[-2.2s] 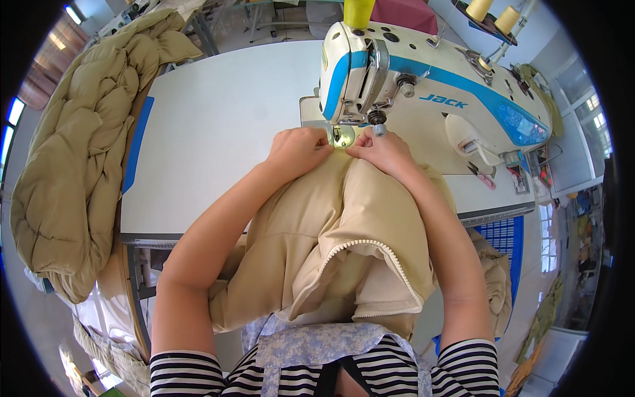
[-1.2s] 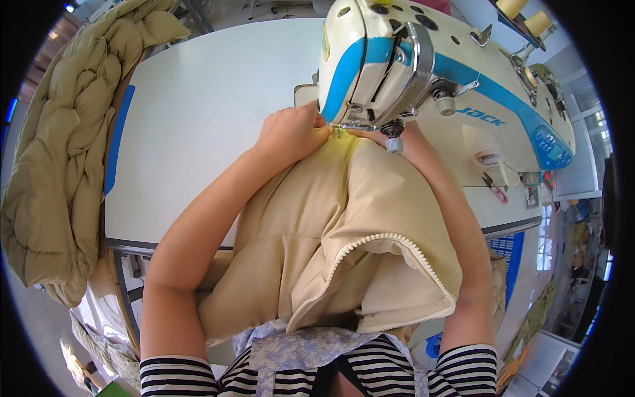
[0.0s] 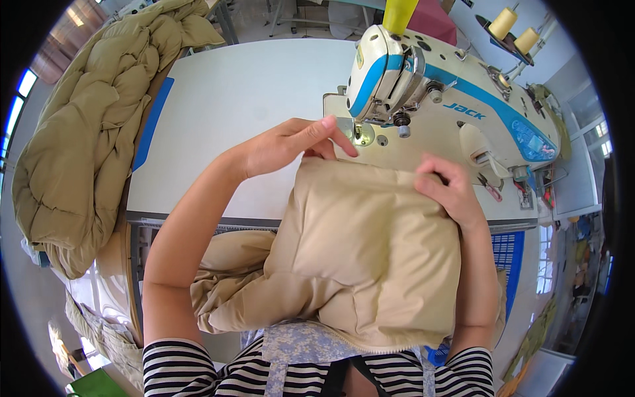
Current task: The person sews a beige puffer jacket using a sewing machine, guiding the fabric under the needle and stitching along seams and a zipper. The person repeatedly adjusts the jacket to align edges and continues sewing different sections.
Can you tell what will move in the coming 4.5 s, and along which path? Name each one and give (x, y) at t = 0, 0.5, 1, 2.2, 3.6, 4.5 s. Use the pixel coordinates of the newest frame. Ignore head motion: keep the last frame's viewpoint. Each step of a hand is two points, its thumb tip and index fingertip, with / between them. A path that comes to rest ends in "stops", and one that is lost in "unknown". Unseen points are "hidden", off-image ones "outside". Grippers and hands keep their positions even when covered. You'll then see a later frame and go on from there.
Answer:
beige puffer jacket: (342, 253) (355, 299) (467, 362) (489, 284) (488, 294) (488, 294)
beige puffer jacket: (79, 149) (79, 149) (79, 149) (69, 180) (169, 185) (171, 225)
left hand: (338, 116)/(346, 159) (426, 184)/(400, 195) (398, 210)/(401, 183) (122, 150)/(105, 131) (232, 125)/(223, 95) (277, 172)/(282, 150)
right hand: (412, 187)/(416, 186) (463, 246)/(468, 244) (435, 374)/(525, 291) (476, 261)/(486, 259) (361, 252)/(350, 223) (289, 198)/(288, 157)

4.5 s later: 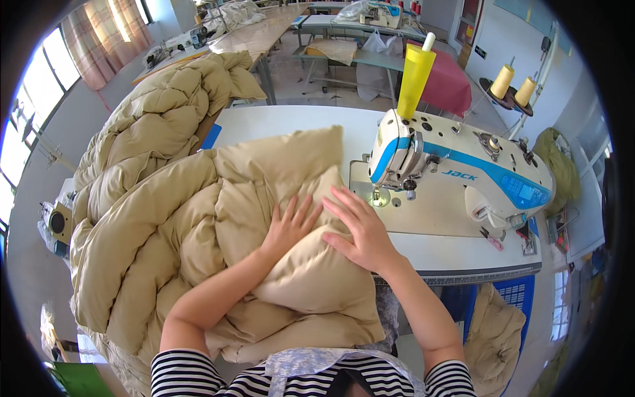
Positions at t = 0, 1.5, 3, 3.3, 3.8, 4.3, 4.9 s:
beige puffer jacket: (218, 248) (306, 285) (313, 251) (322, 238) (323, 224) (332, 199) (335, 194)
left hand: (308, 221)/(315, 202) (361, 211)/(362, 199) (379, 235)/(373, 222) (362, 209)/(359, 198) (361, 241)/(371, 219) (364, 223)/(374, 202) (363, 220)/(373, 200)
right hand: (321, 241)/(324, 207) (379, 265)/(392, 250) (385, 265)/(392, 261) (376, 260)/(378, 241) (375, 255)/(381, 228) (378, 238)/(382, 211) (380, 234)/(382, 209)

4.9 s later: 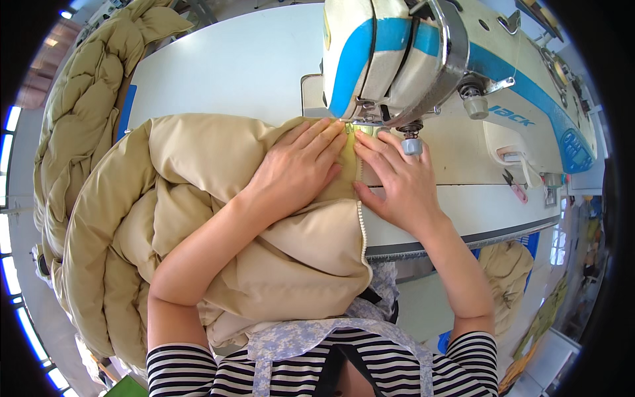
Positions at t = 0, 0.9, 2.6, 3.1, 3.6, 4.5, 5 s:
beige puffer jacket: (208, 233) (204, 241) (203, 252) (201, 251) (207, 240) (209, 215) (200, 220)
left hand: (334, 167)/(344, 136) (290, 189)/(299, 156) (342, 214)/(339, 207) (338, 202)/(351, 189) (333, 212)/(360, 194) (334, 178)/(354, 160) (319, 168)/(335, 150)
right hand: (361, 184)/(360, 148) (344, 278)/(334, 277) (338, 243)/(335, 232) (352, 237)/(350, 228) (359, 248)/(361, 242) (362, 218)/(359, 208) (362, 228)/(371, 218)

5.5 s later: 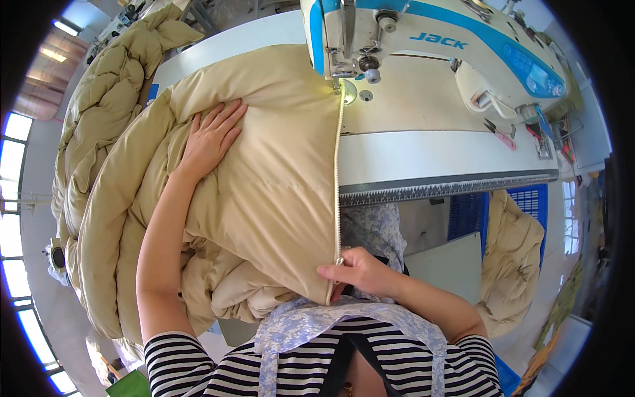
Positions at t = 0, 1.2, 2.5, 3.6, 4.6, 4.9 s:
beige puffer jacket: (208, 194) (215, 196) (219, 192) (212, 187) (222, 168) (222, 163)
left hand: (235, 130)/(243, 107) (279, 125)/(281, 114) (305, 105)/(295, 100) (328, 177)/(329, 149) (329, 145)/(331, 117) (326, 146)/(333, 112)
right hand: (318, 273)/(312, 276) (279, 174)/(277, 175) (313, 137)/(307, 124) (353, 161)/(351, 152) (366, 192)/(360, 182) (366, 192)/(361, 183)

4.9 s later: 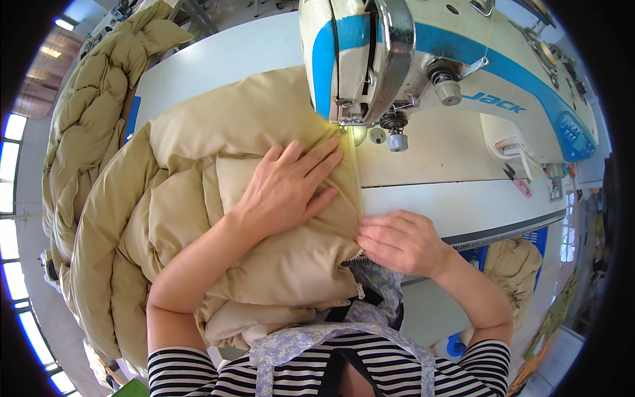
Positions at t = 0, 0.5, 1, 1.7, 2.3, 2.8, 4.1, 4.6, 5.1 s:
beige puffer jacket: (208, 213) (208, 204) (208, 206) (187, 249) (177, 270) (180, 227) (196, 211) (198, 206) (204, 210)
left hand: (327, 192)/(338, 152) (328, 175)/(333, 137) (319, 154)/(323, 124) (174, 340)/(186, 342) (71, 314)/(69, 304) (194, 37)/outside (308, 191)/(303, 181) (301, 169)/(302, 160) (335, 209)/(325, 182)
right hand: (368, 247)/(364, 239) (370, 230)/(365, 222) (364, 205)/(358, 195) (369, 280)/(352, 263) (350, 300)/(340, 277) (318, 297)/(314, 291) (321, 242)/(325, 215) (280, 235)/(278, 220) (338, 190)/(347, 185)

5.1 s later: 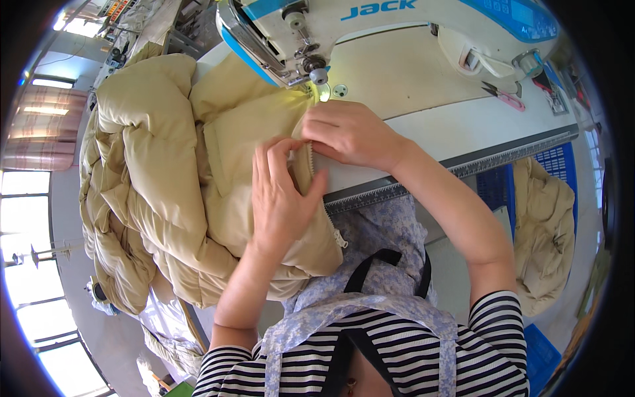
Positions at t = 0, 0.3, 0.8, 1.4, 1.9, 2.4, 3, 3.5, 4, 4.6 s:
beige puffer jacket: (203, 179) (202, 184) (204, 181) (204, 171) (206, 162) (208, 165) (209, 166) (209, 170) (220, 184) (195, 216)
left hand: (314, 161)/(295, 139) (292, 138)/(287, 117) (331, 177)/(324, 147) (306, 132)/(308, 107) (306, 129)/(305, 104) (304, 132)/(306, 108) (298, 117)/(298, 104) (290, 103)/(293, 89) (210, 288)/(213, 287) (94, 269)/(84, 276)
right hand: (309, 144)/(314, 137) (308, 126)/(310, 118) (336, 175)/(339, 169) (348, 180)/(343, 174) (349, 176)/(345, 171) (346, 162)/(341, 156) (343, 143)/(334, 137) (338, 129)/(329, 120) (328, 270)/(324, 264) (320, 274)/(313, 276)

